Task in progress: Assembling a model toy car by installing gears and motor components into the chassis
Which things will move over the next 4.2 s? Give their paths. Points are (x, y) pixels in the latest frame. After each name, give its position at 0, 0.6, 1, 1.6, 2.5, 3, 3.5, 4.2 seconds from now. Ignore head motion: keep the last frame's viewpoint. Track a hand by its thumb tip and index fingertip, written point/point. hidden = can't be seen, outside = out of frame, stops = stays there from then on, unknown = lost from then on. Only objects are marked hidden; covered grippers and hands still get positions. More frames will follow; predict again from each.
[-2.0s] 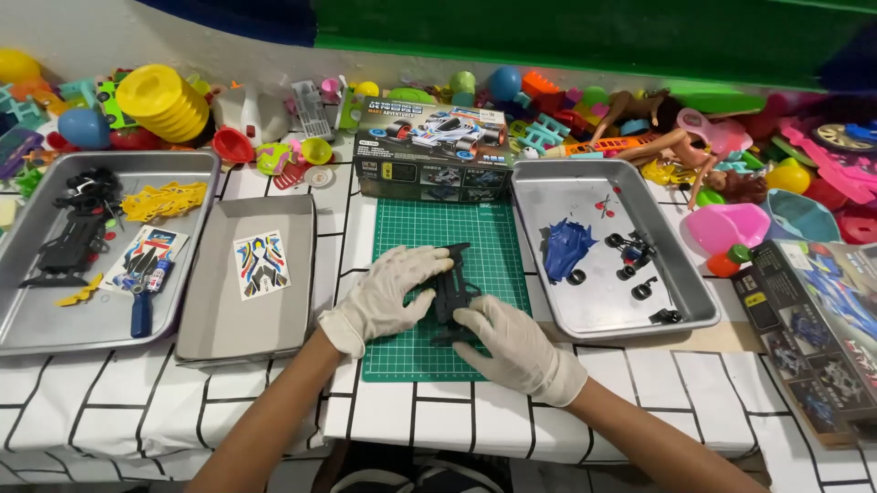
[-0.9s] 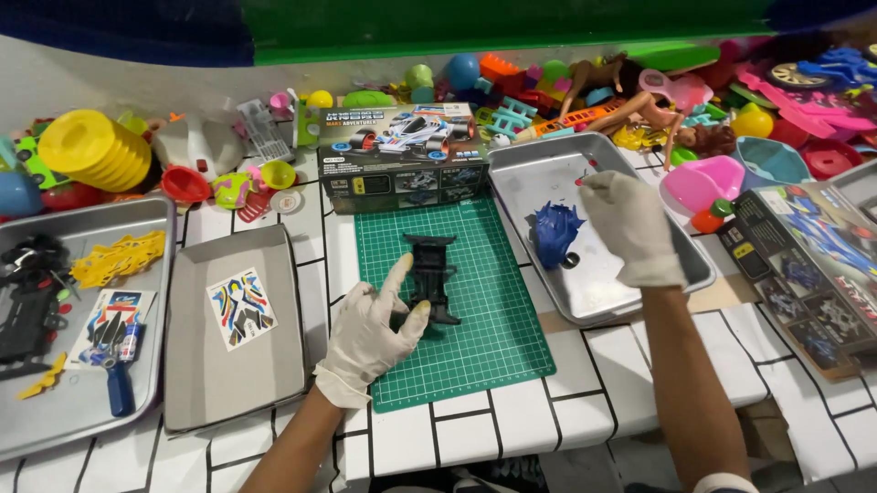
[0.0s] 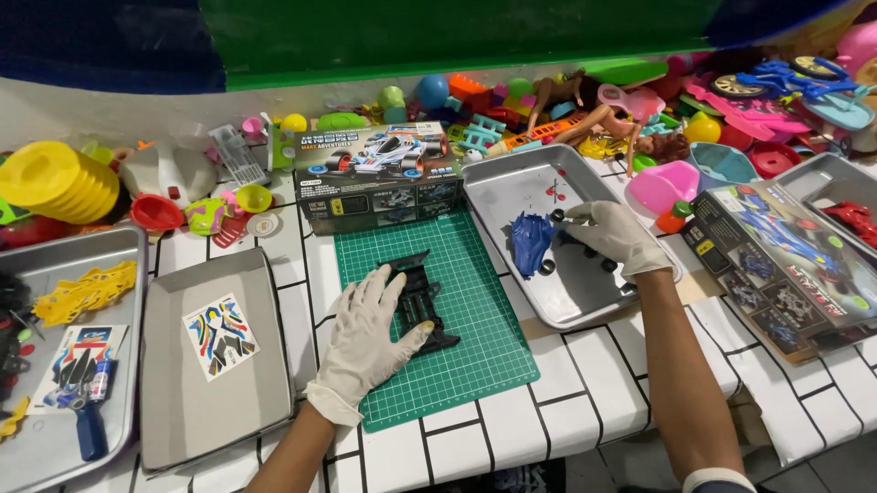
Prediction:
small brass contact piece: hidden hidden hidden hidden hidden hidden (541, 192) (416, 273)
right hand: (566, 231)/(561, 214) (572, 218)/(559, 201) (570, 224)/(550, 225) (575, 194)/(563, 196) (563, 190)/(553, 189) (551, 196)/(546, 194) (545, 190)/(539, 189) (419, 274)/(420, 277)

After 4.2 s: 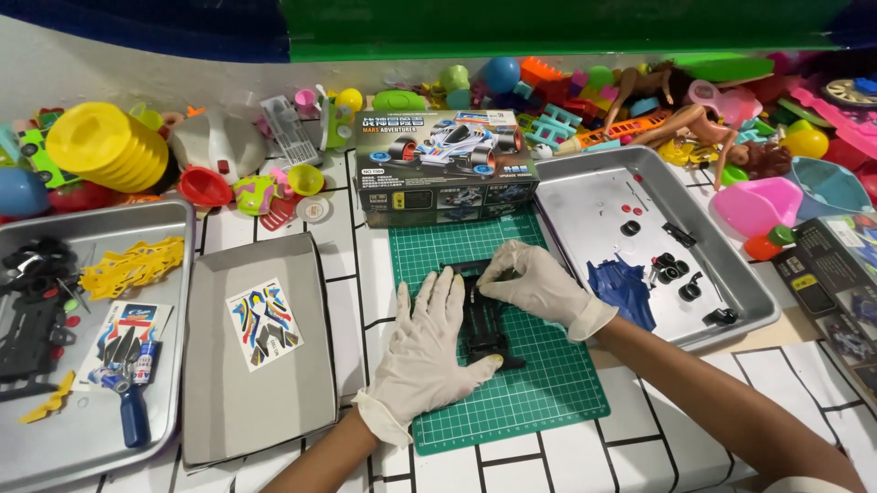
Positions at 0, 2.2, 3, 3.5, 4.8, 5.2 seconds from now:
right hand: (481, 287)/(482, 291) (708, 249)/(681, 242) (653, 252)/(638, 236) (627, 248)/(605, 232) (489, 291)/(463, 265) (502, 290)/(481, 257)

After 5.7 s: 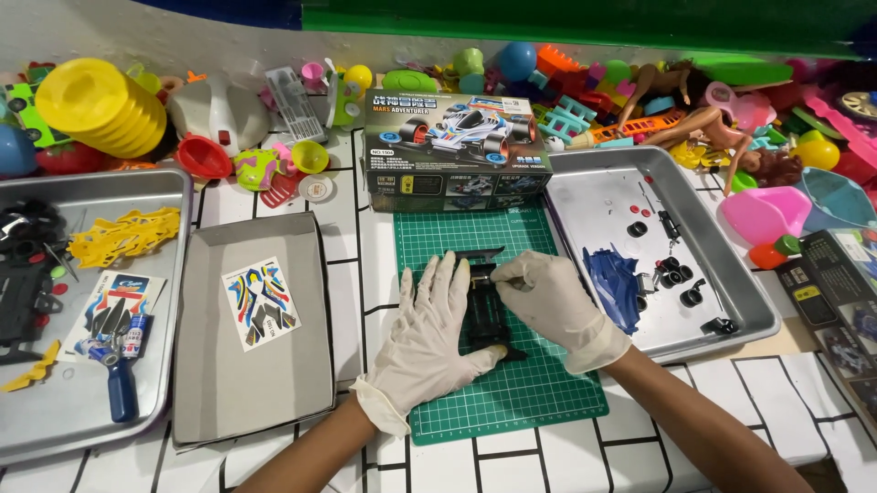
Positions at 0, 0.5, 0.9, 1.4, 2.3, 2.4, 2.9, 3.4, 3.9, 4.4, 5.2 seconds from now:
right hand: (497, 285)/(490, 274) (489, 283)/(479, 277) (488, 279)/(481, 277) (491, 285)/(485, 275) (489, 297)/(474, 259) (489, 300)/(473, 254) (498, 281)/(482, 245) (609, 212)/(606, 190) (651, 289)/(643, 275) (653, 253)/(657, 243) (702, 220)/(714, 203)

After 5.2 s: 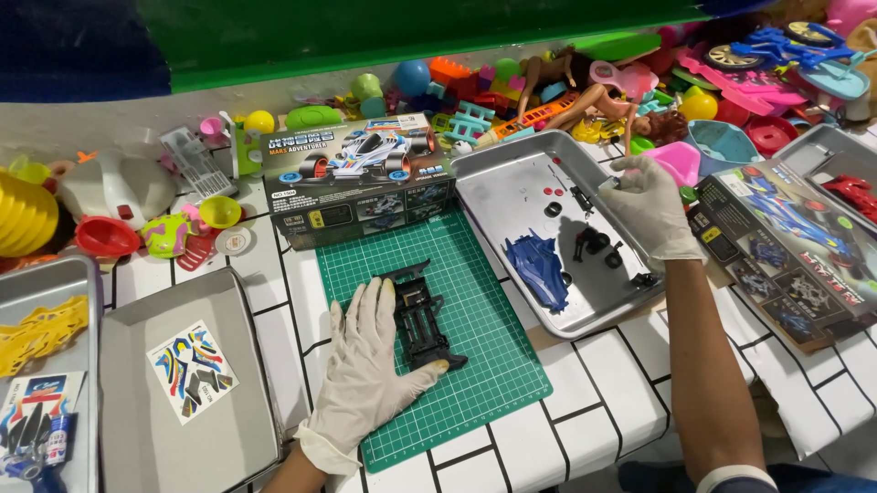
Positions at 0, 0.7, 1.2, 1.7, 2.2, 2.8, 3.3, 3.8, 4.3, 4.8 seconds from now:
blue car body shell: (537, 270) (539, 270) (559, 209) (526, 239) stops
small silver motor: hidden hidden hidden hidden (643, 250) (552, 215) (519, 216) (410, 292) stops
black plastic motor cover: (644, 279) (644, 279) (644, 279) (644, 279) (639, 276) (592, 278) stops
right hand: (598, 192)/(606, 174) (534, 258)/(538, 254) (562, 196)/(569, 199) (609, 237)/(615, 242) (627, 256)/(641, 261) (543, 219)/(542, 215) (516, 226)/(515, 205) (420, 295)/(412, 293) (419, 296)/(406, 293) (439, 301)/(410, 293)

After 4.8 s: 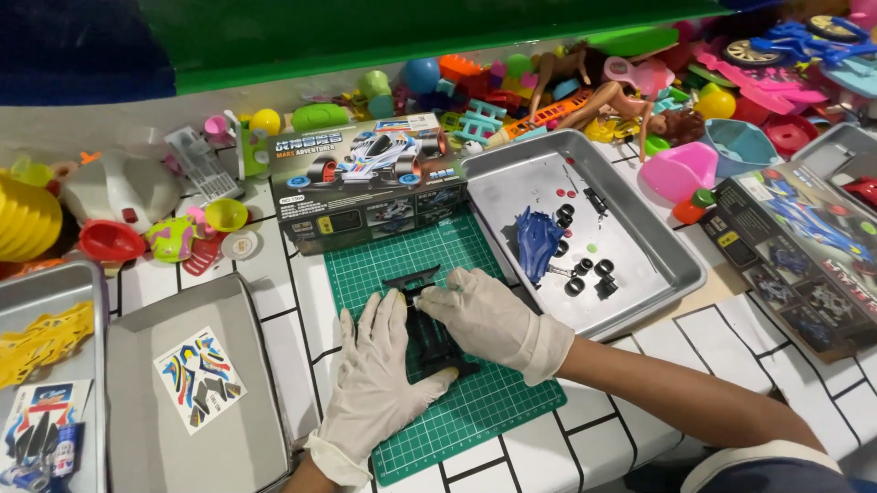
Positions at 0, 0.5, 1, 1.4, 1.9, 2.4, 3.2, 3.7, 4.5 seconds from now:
right hand: (448, 309)/(418, 300) (561, 225)/(566, 205) (591, 223)/(579, 210) (575, 222)/(558, 209) (581, 201)/(562, 189) (565, 207)/(550, 196) (565, 200)/(556, 197) (563, 204)/(555, 207) (590, 267)/(583, 262)

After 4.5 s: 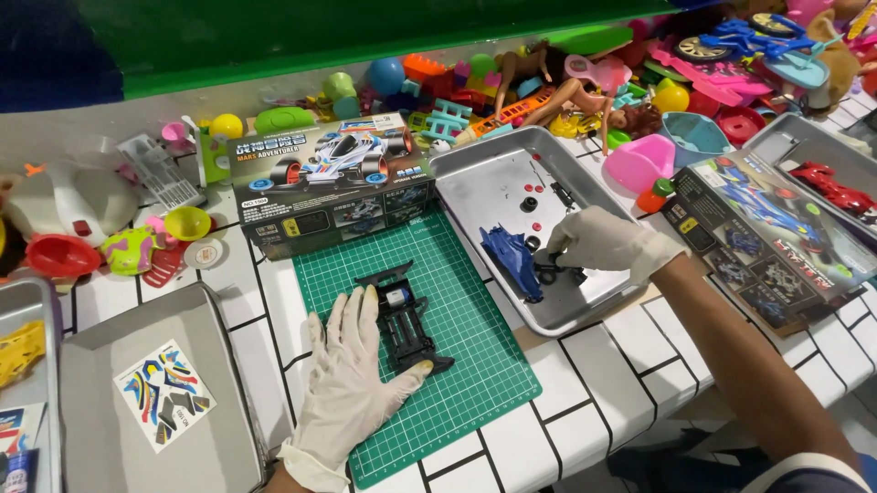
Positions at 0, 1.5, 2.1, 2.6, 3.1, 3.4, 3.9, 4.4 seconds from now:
small black wheel: (533, 242) (531, 242) (532, 246) (537, 236) (417, 335) (383, 324) (338, 303) (366, 305)
thin metal axle: (537, 171) (537, 171) (537, 171) (537, 171) (537, 171) (511, 194) (460, 240) (392, 300)
left hand: (428, 364)/(368, 291) (428, 366)/(369, 292) (428, 365)/(368, 289) (440, 379)/(368, 287) (423, 343)/(423, 315) (387, 338)/(378, 312) (340, 316)/(332, 292) (363, 318)/(363, 301)
right hand: (559, 258)/(551, 254) (537, 236)/(529, 236) (535, 241)/(524, 242) (536, 245)/(523, 232) (425, 350)/(423, 336) (531, 163)/(529, 167) (546, 173)/(547, 164) (413, 290)/(397, 295)

